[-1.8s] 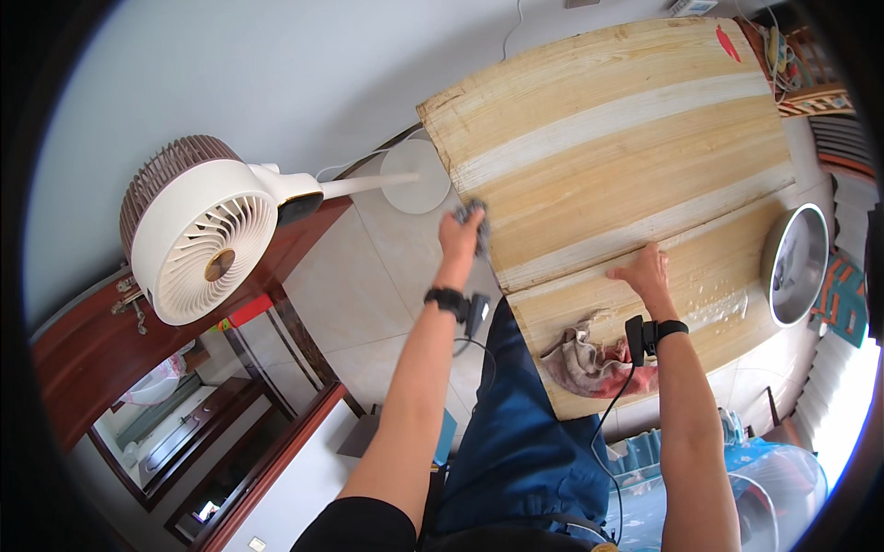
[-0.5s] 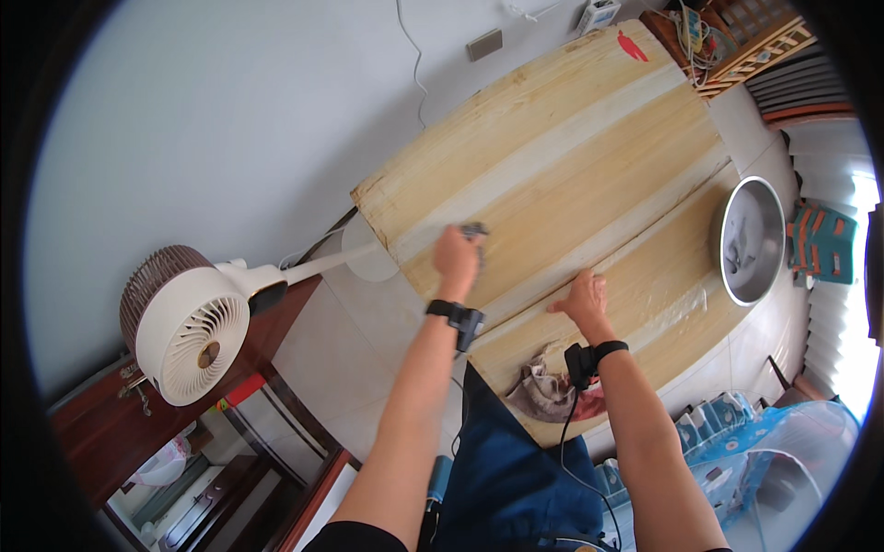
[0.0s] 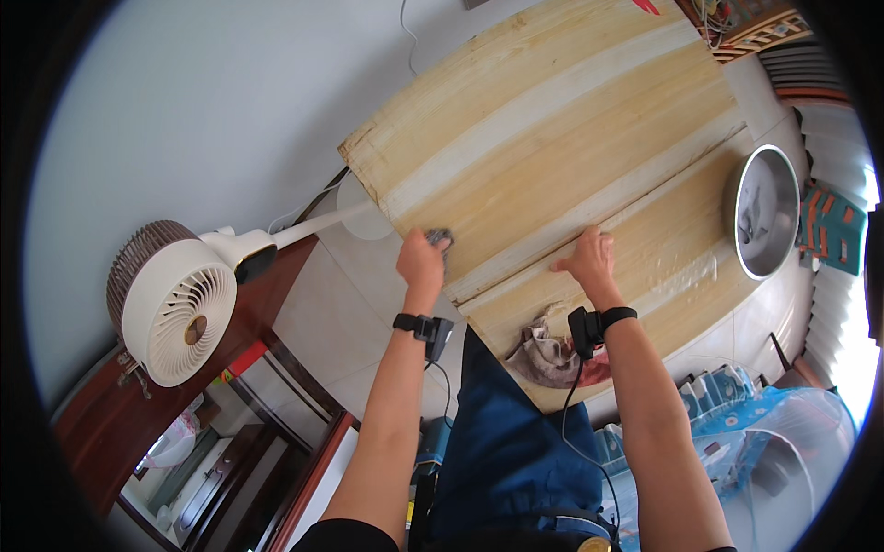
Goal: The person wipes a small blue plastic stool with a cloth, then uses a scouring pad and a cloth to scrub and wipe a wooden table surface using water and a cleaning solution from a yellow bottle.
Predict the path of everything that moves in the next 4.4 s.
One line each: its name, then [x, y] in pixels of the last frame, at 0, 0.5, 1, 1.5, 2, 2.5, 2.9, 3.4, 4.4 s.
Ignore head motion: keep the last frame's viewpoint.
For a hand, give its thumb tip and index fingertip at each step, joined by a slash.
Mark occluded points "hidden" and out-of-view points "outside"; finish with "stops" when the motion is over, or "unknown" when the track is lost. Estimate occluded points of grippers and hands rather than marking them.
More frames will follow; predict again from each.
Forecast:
grey steel scouring pad: [438, 240] [480, 232] [483, 229] [545, 208] [538, 248] [580, 212] [565, 228] [537, 187] [539, 156]
left hand: [453, 239]/[434, 240] [492, 233]/[469, 232] [493, 229]/[472, 231] [547, 211]/[524, 212] [528, 238]/[519, 237] [452, 217]/[417, 206] [458, 218]/[421, 206] stops
right hand: [556, 269]/[587, 239] [556, 270]/[589, 239] [555, 270]/[587, 238] [553, 269]/[586, 239] [557, 253]/[575, 224] [592, 226]/[586, 219] [567, 247]/[575, 224] [554, 204]/[549, 186] [551, 171]/[544, 153]

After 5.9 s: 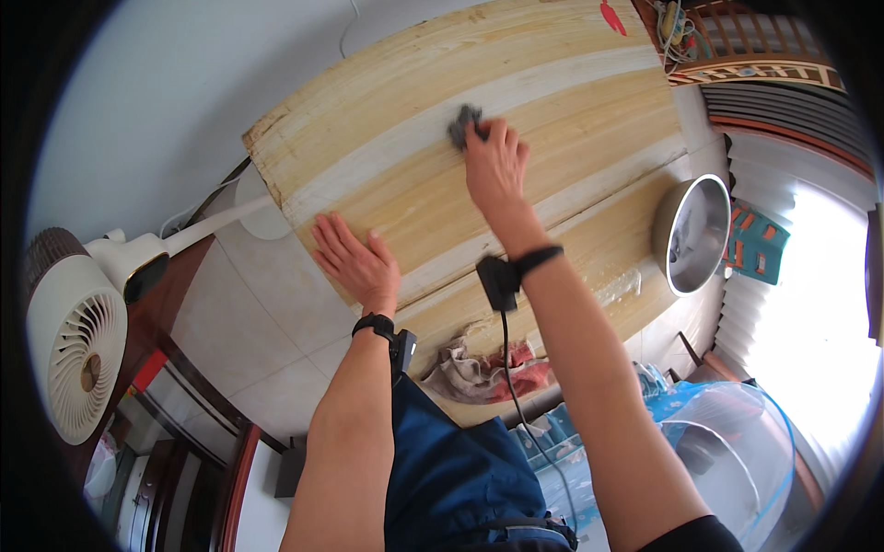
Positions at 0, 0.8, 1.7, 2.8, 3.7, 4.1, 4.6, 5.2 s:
grey steel scouring pad: [467, 128] [501, 194] [546, 191] [585, 221] [446, 286] [400, 309] [382, 313] [406, 281]
left hand: [373, 229]/[334, 213] [367, 235]/[328, 219] [365, 229]/[328, 214] [362, 229]/[329, 213] [366, 228]/[330, 212] [370, 224]/[330, 208] [327, 294]/[337, 284] [336, 311]/[369, 297]
right hand: [478, 150]/[472, 127] [507, 220]/[503, 196] [553, 217]/[555, 199] [588, 244]/[589, 231] [475, 304]/[463, 289] [419, 331]/[405, 320] [399, 337]/[384, 329] [415, 307]/[404, 303]

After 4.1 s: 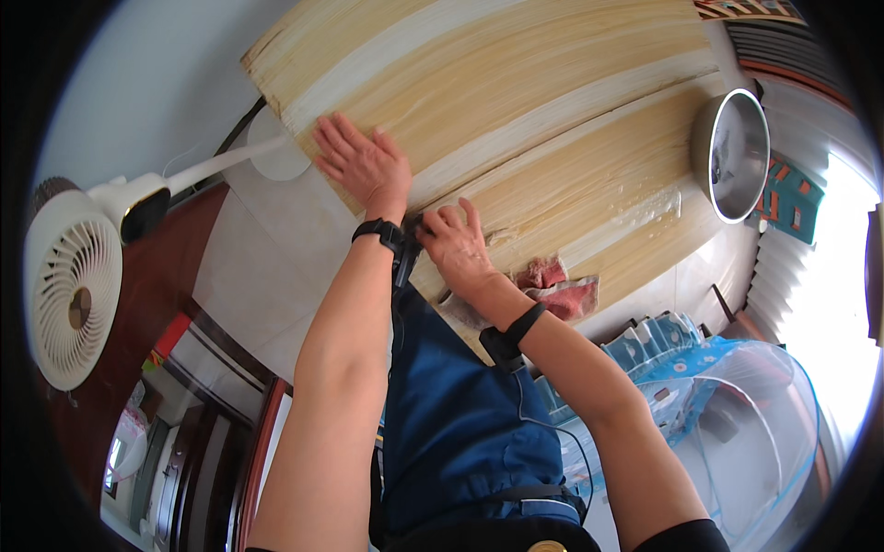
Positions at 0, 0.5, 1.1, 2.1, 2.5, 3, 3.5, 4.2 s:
grey steel scouring pad: [418, 229] [398, 235] [424, 199] [528, 195] [537, 199] stops
yellow detergent bottle: hidden hidden [211, 457] [211, 457] [211, 457] [288, 305] [423, 272] [646, 298]
left hand: [379, 129]/[334, 115] [336, 211]/[349, 205] [346, 229]/[383, 215] [308, 347]/[319, 341] [362, 355]/[374, 347] [341, 359]/[354, 357] [364, 325]/[383, 319] [526, 227]/[508, 210]
right hand: [436, 245]/[420, 234] [414, 253]/[398, 245] [431, 217]/[418, 213] [559, 272]/[557, 236] [446, 361]/[441, 313] [284, 368]/[272, 310] [468, 356]/[455, 347] [654, 284]/[644, 262]

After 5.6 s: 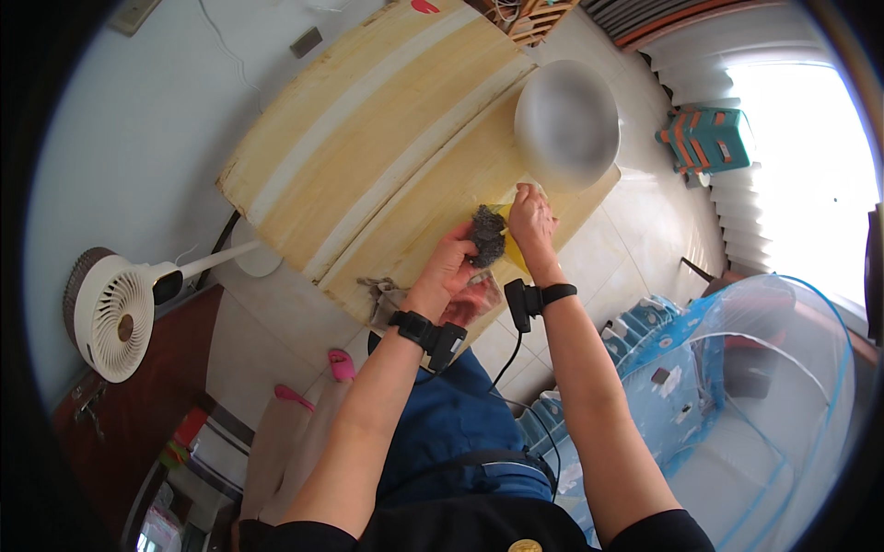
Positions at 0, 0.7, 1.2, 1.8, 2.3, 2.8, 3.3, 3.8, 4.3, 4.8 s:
grey steel scouring pad: [485, 236] [403, 221] [327, 267] [301, 254] [293, 256] [278, 247] [285, 256] [309, 271] [312, 256] [317, 276]
left hand: [480, 251]/[488, 219] [351, 268]/[351, 260] [316, 284]/[340, 278] [312, 284]/[334, 282] [318, 284]/[335, 283] [318, 283]/[337, 281] [319, 284]/[335, 283] [312, 281]/[332, 278] [312, 281]/[330, 280] [324, 272]/[337, 263]
right hand: [524, 188]/[524, 187] [412, 218]/[422, 202] [346, 273]/[331, 262] [317, 250]/[307, 247] [307, 253]/[298, 251] [292, 241]/[282, 238] [301, 253]/[291, 251] [326, 266]/[318, 265] [331, 253]/[319, 251] [334, 273]/[327, 272]

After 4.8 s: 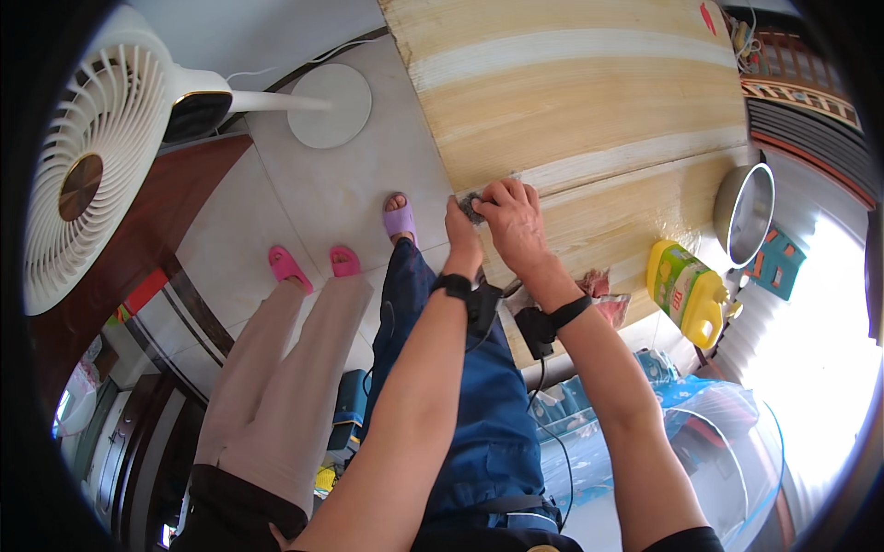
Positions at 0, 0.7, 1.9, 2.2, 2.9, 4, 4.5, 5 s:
grey steel scouring pad: [471, 207] [527, 191] [472, 226] [464, 221] [492, 266] [467, 177] [475, 158] [427, 90]
left hand: [449, 194]/[471, 192] [455, 210]/[471, 214] [451, 240]/[465, 236] [454, 240]/[468, 235] [454, 241]/[469, 237] [450, 241]/[466, 238] [480, 161]/[450, 162] [420, 78]/[392, 86]
right hand: [491, 214]/[480, 207] [536, 204]/[529, 199] [485, 239]/[486, 236] [473, 228]/[477, 229] [499, 268]/[502, 270] [472, 185]/[476, 185] [509, 151]/[522, 143] [509, 169]/[543, 142]

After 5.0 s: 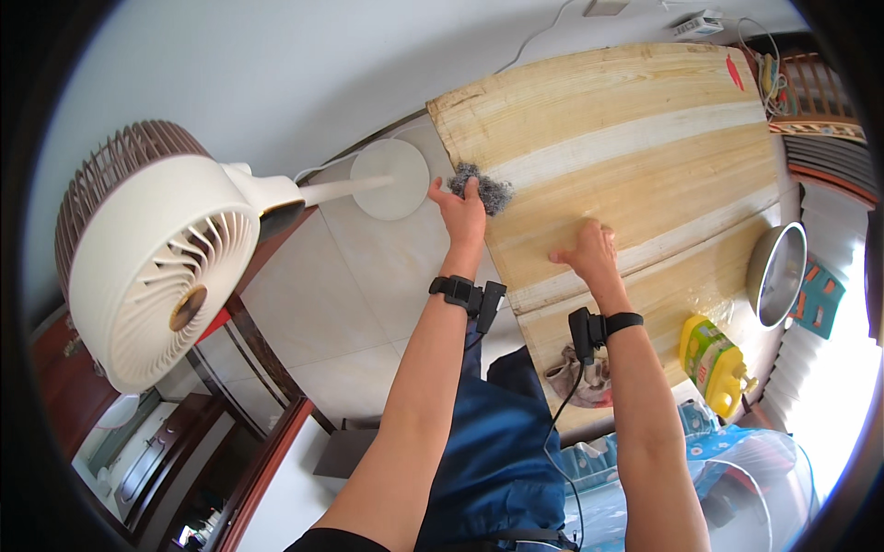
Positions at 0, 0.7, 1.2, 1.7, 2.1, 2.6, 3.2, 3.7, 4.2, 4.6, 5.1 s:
grey steel scouring pad: [479, 189] [480, 208] [442, 130] [463, 188] [443, 126] [409, 109] [484, 108] [477, 122] [475, 123] [541, 93] [456, 126]
left hand: [472, 179]/[447, 183] [470, 197]/[473, 209] [436, 121]/[439, 135] [453, 176]/[452, 195] [439, 109]/[436, 131] [394, 88]/[405, 99] [481, 96]/[478, 84] [470, 110]/[471, 101] [467, 109]/[468, 98] [536, 83]/[533, 72] [454, 109]/[446, 102]

